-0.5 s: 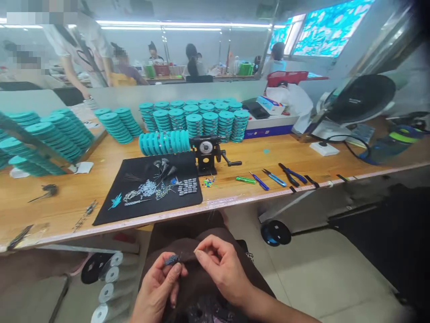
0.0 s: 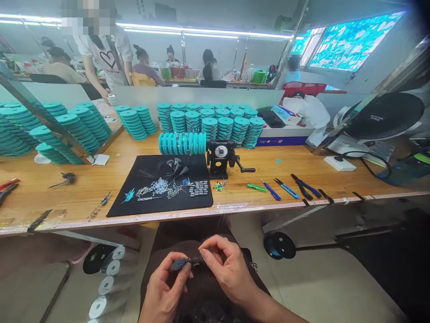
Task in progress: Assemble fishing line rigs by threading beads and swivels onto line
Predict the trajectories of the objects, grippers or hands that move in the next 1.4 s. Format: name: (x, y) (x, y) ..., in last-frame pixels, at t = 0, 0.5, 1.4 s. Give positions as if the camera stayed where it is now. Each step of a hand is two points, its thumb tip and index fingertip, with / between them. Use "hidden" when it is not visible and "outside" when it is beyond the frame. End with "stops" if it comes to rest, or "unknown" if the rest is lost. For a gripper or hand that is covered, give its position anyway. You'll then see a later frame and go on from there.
thin clear fishing line: (199, 249) (195, 264) (199, 261)
left hand: (192, 262)/(189, 264) (192, 261)/(193, 267) (201, 262)/(196, 275)
right hand: (202, 251)/(201, 257) (199, 266)/(201, 274) (203, 258)/(201, 264)

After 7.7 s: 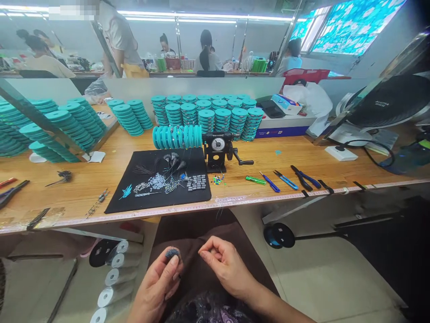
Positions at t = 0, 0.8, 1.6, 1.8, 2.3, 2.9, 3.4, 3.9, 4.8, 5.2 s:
bundle of dark line stoppers on wires: (173, 256) (182, 260) (183, 261) (182, 261) (184, 262) (185, 260) (183, 266) (167, 273) (118, 262) (144, 258)
thin clear fishing line: (198, 252) (200, 251) (195, 256) (201, 254) (198, 255) (196, 259) (199, 253) (194, 266) (215, 240) (199, 246)
left hand: (177, 257)/(178, 259) (194, 259)/(193, 267) (195, 262)/(192, 272) (194, 262)/(191, 271) (196, 264)/(191, 275) (196, 263)/(192, 274) (207, 284)/(202, 265) (194, 268)/(192, 273) (144, 259)/(140, 256) unknown
right hand: (204, 248)/(204, 256) (203, 252)/(203, 256) (200, 254)/(196, 254) (205, 254)/(199, 251) (201, 253)/(200, 260) (198, 256)/(196, 261) (200, 251)/(202, 258) (197, 268)/(193, 259) (217, 233)/(206, 254) (208, 257)/(198, 250)

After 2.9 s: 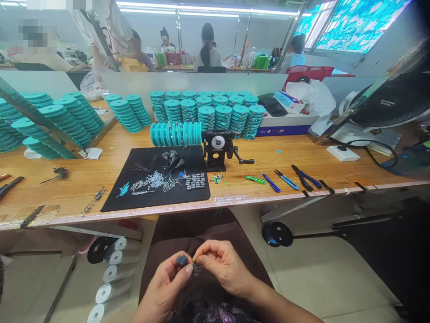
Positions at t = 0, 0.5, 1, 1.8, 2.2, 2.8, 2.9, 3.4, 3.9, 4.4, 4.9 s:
bundle of dark line stoppers on wires: (182, 261) (179, 267) (163, 274) (112, 262) (140, 259) (179, 254) (184, 255) (169, 256) (173, 260) (177, 261) (182, 263)
thin clear fishing line: (193, 260) (197, 254) (191, 267) (214, 240) (197, 247) (200, 251) (199, 248) (200, 241) (191, 254) (191, 259) (197, 251)
left hand: (193, 265)/(188, 275) (204, 287)/(199, 266) (192, 269)/(189, 273) (140, 259)/(136, 256) unknown
right hand: (196, 257)/(193, 262) (197, 253)/(199, 259) (194, 269)/(190, 260) (215, 233)/(204, 255) (206, 258)/(196, 251) (201, 253)/(201, 256) (201, 248)/(201, 251) (207, 241)/(205, 244) (194, 254)/(194, 259) (192, 260)/(192, 263) (195, 251)/(198, 257)

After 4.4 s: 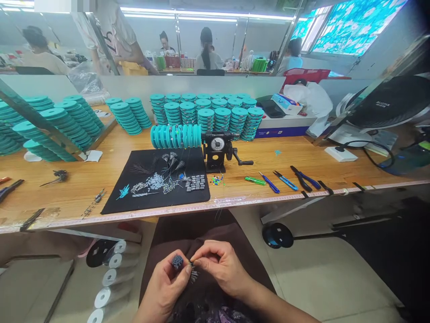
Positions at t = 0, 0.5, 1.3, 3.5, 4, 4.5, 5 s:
bundle of dark line stoppers on wires: (177, 263) (182, 265) (168, 266) hidden hidden hidden hidden
bundle of blue-gray beads on wires: hidden hidden hidden hidden hidden (157, 180) (188, 253)
thin clear fishing line: (191, 261) (197, 253) (192, 262) hidden hidden hidden (204, 246)
left hand: (194, 261)/(187, 277) (206, 277)/(199, 266) (189, 262)/(185, 269) (174, 167)/(174, 172) unknown
right hand: (192, 261)/(192, 265) (196, 253)/(199, 259) (199, 264)/(197, 266) unknown

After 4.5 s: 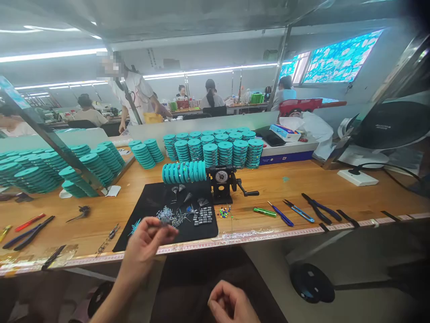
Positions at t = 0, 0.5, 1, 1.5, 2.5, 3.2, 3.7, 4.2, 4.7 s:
bundle of blue-gray beads on wires: (165, 217) (195, 304) (197, 305) (189, 302) (191, 304) (193, 303) (193, 302) (199, 309) (184, 317)
thin clear fishing line: hidden (212, 296) (210, 302) (210, 299) (209, 301) (209, 303) (208, 304) (208, 300) (208, 308)
left hand: (169, 227)/(166, 226) (207, 306)/outside (208, 306)/(208, 316) (203, 300)/(203, 322) (207, 303)/(206, 322) (206, 302)/(208, 321) (207, 302)/(207, 322) (213, 305)/outside (210, 311)/(209, 321)
right hand: (210, 303)/(214, 307) (214, 295)/(216, 305) (214, 307)/(214, 314) (212, 302)/(210, 309) (212, 299)/(211, 308) (211, 299)/(211, 307) (210, 302)/(209, 309) (209, 302)/(211, 313) (212, 319)/(207, 304)

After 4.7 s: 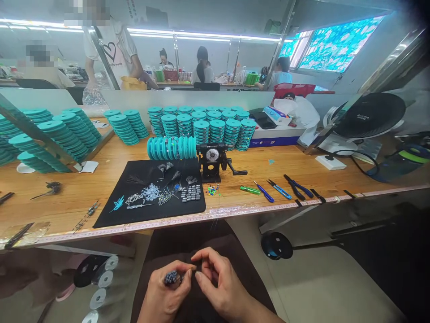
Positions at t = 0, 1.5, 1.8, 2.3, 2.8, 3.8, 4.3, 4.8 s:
bundle of blue-gray beads on wires: (172, 278) (168, 284) (168, 282) (115, 267) (164, 273) (169, 248) (166, 266) (168, 270)
thin clear fishing line: (195, 270) (188, 276) (190, 276) (208, 241) (187, 275) (203, 258) (196, 277) (192, 269)
left hand: (196, 272)/(196, 279) (188, 278)/(191, 283) (192, 277)/(186, 287) (148, 261)/(146, 263) (184, 271)/(182, 273) (193, 247)/(192, 251) (190, 263)/(191, 268) (191, 266)/(191, 272)
right hand: (198, 278)/(194, 267) (195, 285)/(185, 275) (198, 285)/(194, 283) (212, 236)/(200, 258) (189, 274)/(190, 278) (207, 260)/(209, 267) (197, 277)/(204, 282) (192, 271)/(193, 279)

